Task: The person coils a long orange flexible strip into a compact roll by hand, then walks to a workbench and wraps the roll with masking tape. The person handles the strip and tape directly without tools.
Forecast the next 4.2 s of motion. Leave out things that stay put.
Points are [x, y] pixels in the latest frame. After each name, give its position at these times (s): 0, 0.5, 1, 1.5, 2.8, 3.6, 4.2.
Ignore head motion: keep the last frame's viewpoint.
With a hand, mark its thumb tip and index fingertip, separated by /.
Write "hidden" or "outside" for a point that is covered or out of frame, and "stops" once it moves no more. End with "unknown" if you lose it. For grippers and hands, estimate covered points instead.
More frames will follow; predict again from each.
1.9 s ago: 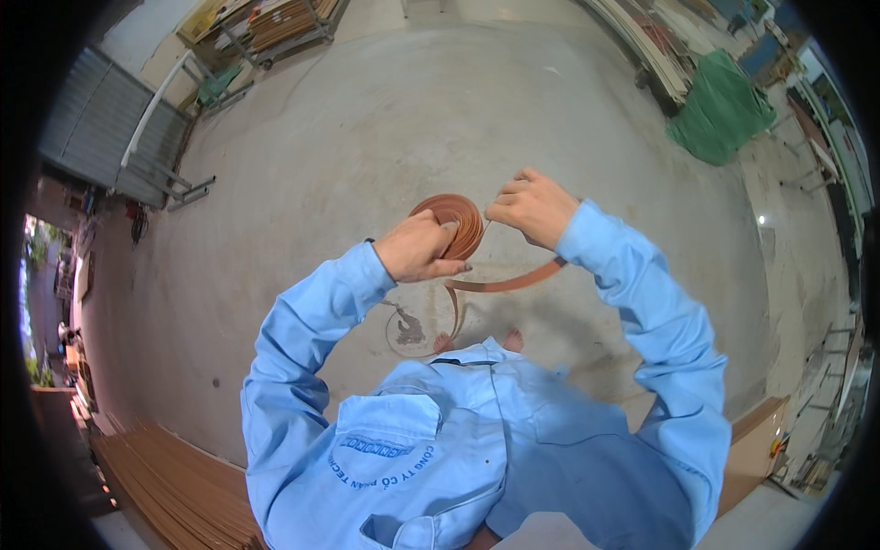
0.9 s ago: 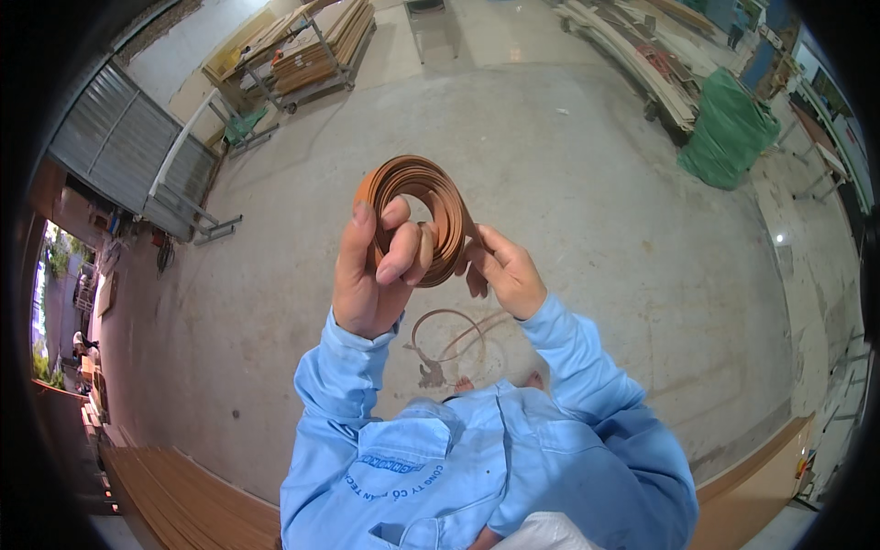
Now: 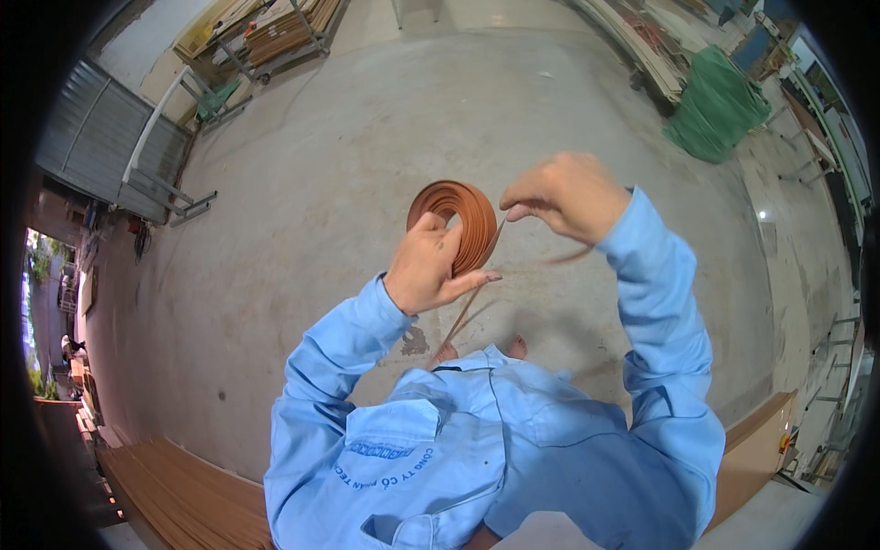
orange flexible strip coil: [455, 223] [440, 224] [389, 157] [437, 207] [431, 181] [464, 245] [416, 199]
left hand: [493, 287]/[477, 229] [436, 287]/[448, 269] [468, 220]/[419, 177] [476, 293]/[450, 218] [476, 235]/[432, 203] [487, 293]/[470, 259] [415, 206]/[440, 208]
right hand: [511, 215]/[507, 204] [475, 211]/[453, 231] [433, 295]/[424, 305] [494, 265]/[494, 256] [472, 271]/[480, 254] [506, 202]/[504, 196] [461, 223]/[440, 237]

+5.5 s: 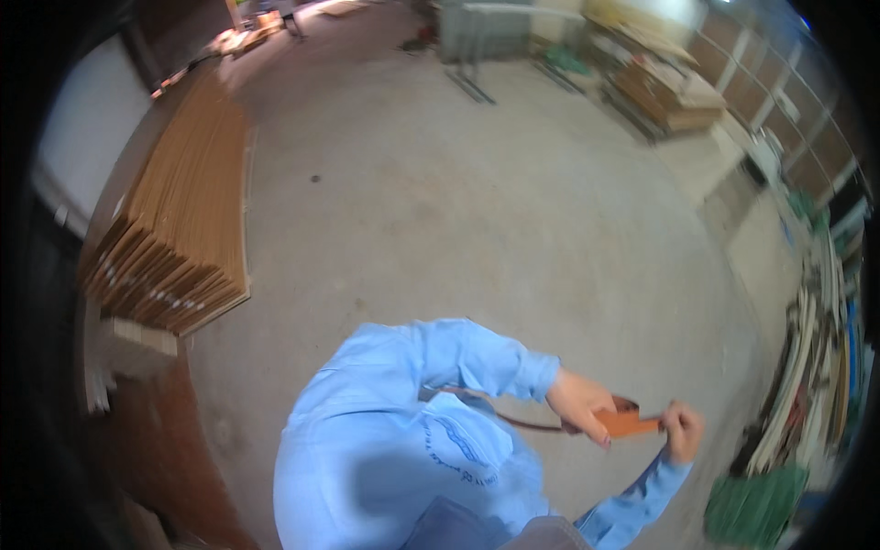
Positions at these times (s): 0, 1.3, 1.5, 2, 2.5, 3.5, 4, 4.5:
orange flexible strip coil: [619, 419] [662, 430] [662, 472] [724, 474] [739, 497] outside hidden hidden
left hand: [609, 445]/[597, 436] [628, 468]/[645, 433] [652, 496]/[640, 481] [736, 500]/[721, 496] [742, 495]/[722, 504] outside unknown
right hand: [662, 417]/[657, 426] [683, 455]/[686, 458] [694, 469]/[690, 467] [671, 495]/[671, 484] [717, 514]/[730, 514] outside unknown

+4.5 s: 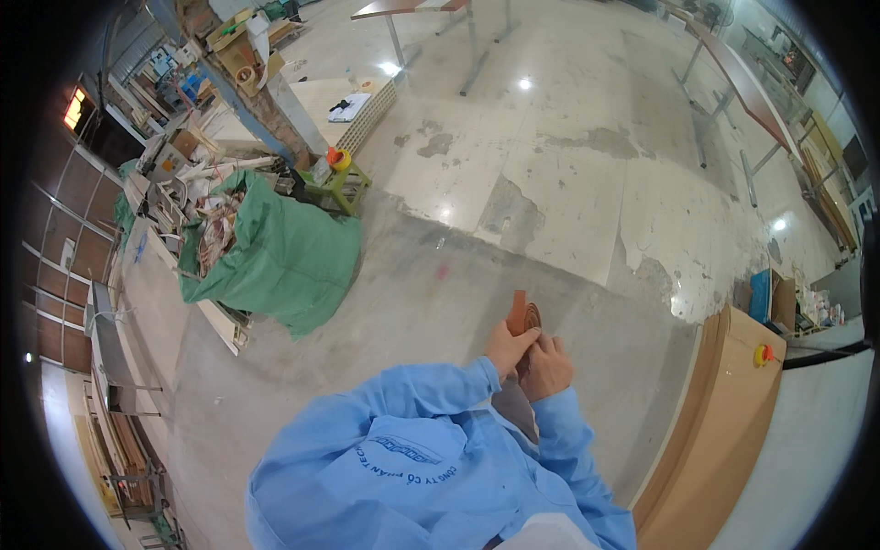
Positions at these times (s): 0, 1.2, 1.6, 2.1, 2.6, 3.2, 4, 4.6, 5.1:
orange flexible strip coil: [524, 320] [638, 73] [642, 51] [628, 21] [618, 7] outside outside outside outside
left hand: [538, 327]/[532, 325] [630, 68]/[632, 71] [637, 45]/[638, 49] [623, 13]/[626, 18] [611, 1]/[615, 6] outside outside outside outside
right hand: [521, 359]/[531, 337] [647, 73]/[642, 75] [649, 47]/[641, 50] [632, 20]/[628, 25] [622, 4]/[618, 9] outside outside outside outside

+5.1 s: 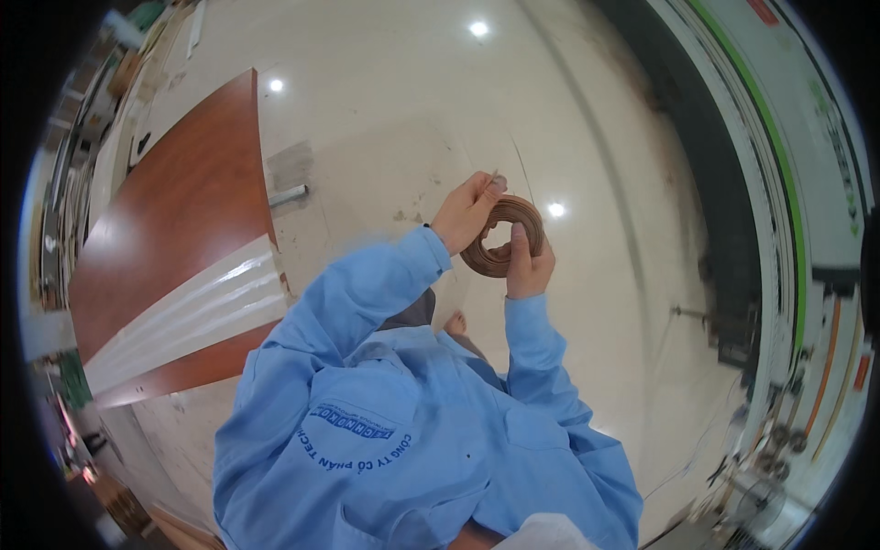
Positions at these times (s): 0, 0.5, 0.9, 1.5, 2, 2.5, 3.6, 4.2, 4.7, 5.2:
orange flexible strip coil: [502, 235] [487, 59] outside outside outside outside outside stops
left hand: [503, 186]/[500, 198] [476, 61]/[498, 35] outside outside outside outside outside outside stops
right hand: [519, 225]/[514, 221] [494, 51]/[482, 59] outside outside outside outside outside stops

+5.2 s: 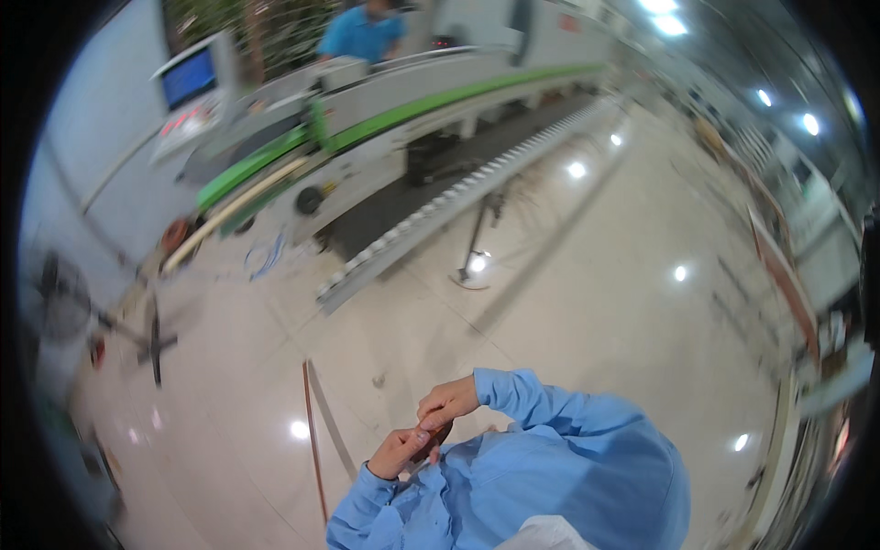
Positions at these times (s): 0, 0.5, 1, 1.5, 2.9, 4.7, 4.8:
orange flexible strip coil: [433, 436] [606, 356] [686, 279] [703, 266] [690, 255] [683, 149] [683, 153]
left hand: [423, 431]/[436, 450] [602, 347]/[599, 367] [685, 268]/[682, 282] [706, 258]/[704, 264] [690, 250]/[690, 256] [684, 148]/[682, 151] [683, 152]/[682, 155]
right hand: [426, 427]/[429, 431] [617, 331]/[603, 332] [657, 351]/[654, 360] [641, 395]/[636, 398] [738, 271]/[735, 274] [705, 182]/[704, 184] [702, 164]/[701, 166]

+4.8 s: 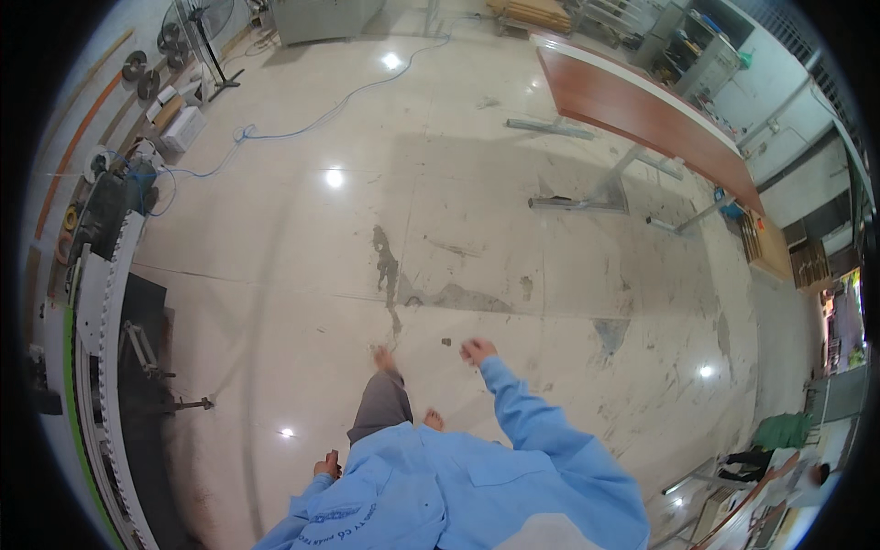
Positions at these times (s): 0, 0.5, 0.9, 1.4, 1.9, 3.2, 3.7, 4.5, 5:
orange flexible strip coil: [333, 461] [305, 221] [342, 144] [388, 69] [433, 24] [573, 38] [640, 64] [671, 94] [701, 98]
left hand: [335, 445]/[337, 461] [311, 210]/[310, 227] [351, 134]/[345, 146] [397, 66]/[391, 71] [446, 26]/[439, 32] [577, 41]/[572, 39] [644, 67]/[637, 64] [674, 97]/[671, 94] [702, 97]/[700, 99]
right hand: [465, 345]/[464, 351] [480, 309]/[486, 317] [463, 154]/[464, 160] [470, 60]/[469, 64] [497, 32]/[495, 35] [632, 81]/[629, 81] [644, 97]/[641, 97] [722, 141]/[720, 143] [729, 147]/[727, 147]

